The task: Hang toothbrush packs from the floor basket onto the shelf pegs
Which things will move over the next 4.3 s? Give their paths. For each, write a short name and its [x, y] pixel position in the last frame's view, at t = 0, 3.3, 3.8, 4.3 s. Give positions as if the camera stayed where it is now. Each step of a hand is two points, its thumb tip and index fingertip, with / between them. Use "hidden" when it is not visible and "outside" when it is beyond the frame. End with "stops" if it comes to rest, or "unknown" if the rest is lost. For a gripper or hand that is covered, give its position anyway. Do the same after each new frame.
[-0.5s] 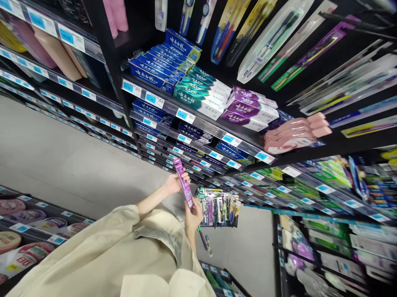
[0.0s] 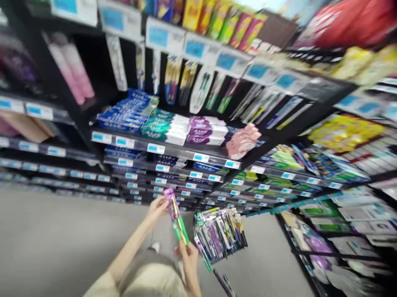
purple and green toothbrush pack: [177, 220] [228, 93] stops
left hand: [171, 200]/[170, 198] [217, 190]/[222, 194] [168, 243]/[169, 234] [221, 264]/[220, 258]

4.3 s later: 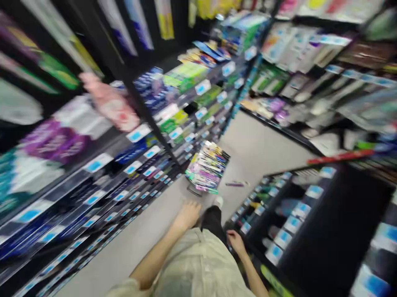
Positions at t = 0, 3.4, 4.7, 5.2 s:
purple and green toothbrush pack: [234, 185] [247, 185] hidden hidden

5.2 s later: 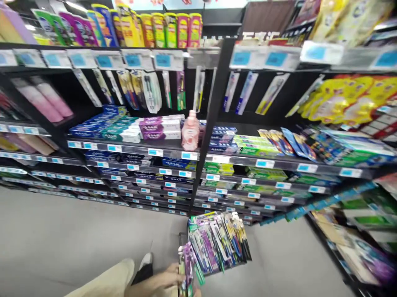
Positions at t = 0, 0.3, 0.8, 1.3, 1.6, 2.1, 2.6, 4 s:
purple and green toothbrush pack: hidden hidden [119, 234] [98, 223] [99, 213] [96, 225] [121, 213] [164, 115]
white, lime and blue toothbrush pack: hidden [144, 237] [81, 203] [73, 209] [73, 229] [75, 247] hidden [151, 201]

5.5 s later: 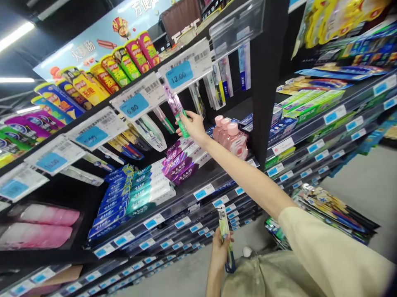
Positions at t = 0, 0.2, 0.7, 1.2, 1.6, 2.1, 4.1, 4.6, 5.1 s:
purple and green toothbrush pack: [176, 107] [178, 106] [177, 107] [184, 112] stops
white, lime and blue toothbrush pack: [226, 238] [219, 235] [217, 240] [227, 251] [233, 248] [210, 241] [164, 289] [143, 269] [143, 274]
left hand: [228, 231]/[227, 224] [223, 234]/[221, 226] [217, 242]/[217, 235] [224, 245]/[227, 239] [231, 246]/[235, 236] [209, 244]/[214, 231] [156, 293]/[172, 272] [136, 275]/[152, 262] [137, 276]/[152, 264]
right hand: [176, 109]/[178, 112] [186, 109]/[180, 112] [177, 109]/[178, 112] [182, 123]/[186, 115] [180, 130]/[185, 115] [227, 212]/[226, 208] unknown

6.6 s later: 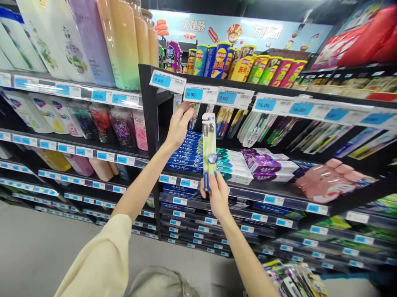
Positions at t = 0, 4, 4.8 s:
left hand: [194, 107]/[198, 97] outside outside
right hand: [210, 174]/[207, 183] outside outside

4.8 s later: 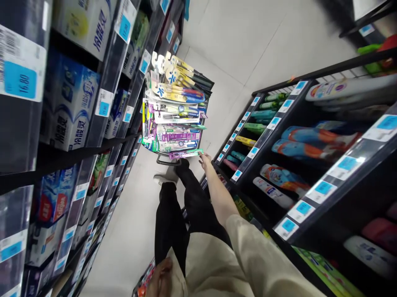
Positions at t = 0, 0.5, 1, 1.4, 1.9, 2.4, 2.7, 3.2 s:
purple and green toothbrush pack: [185, 154] [190, 183] [146, 210] hidden hidden hidden hidden hidden
right hand: [200, 151]/[200, 152] [193, 179]/[194, 180] [169, 244]/[166, 234] unknown

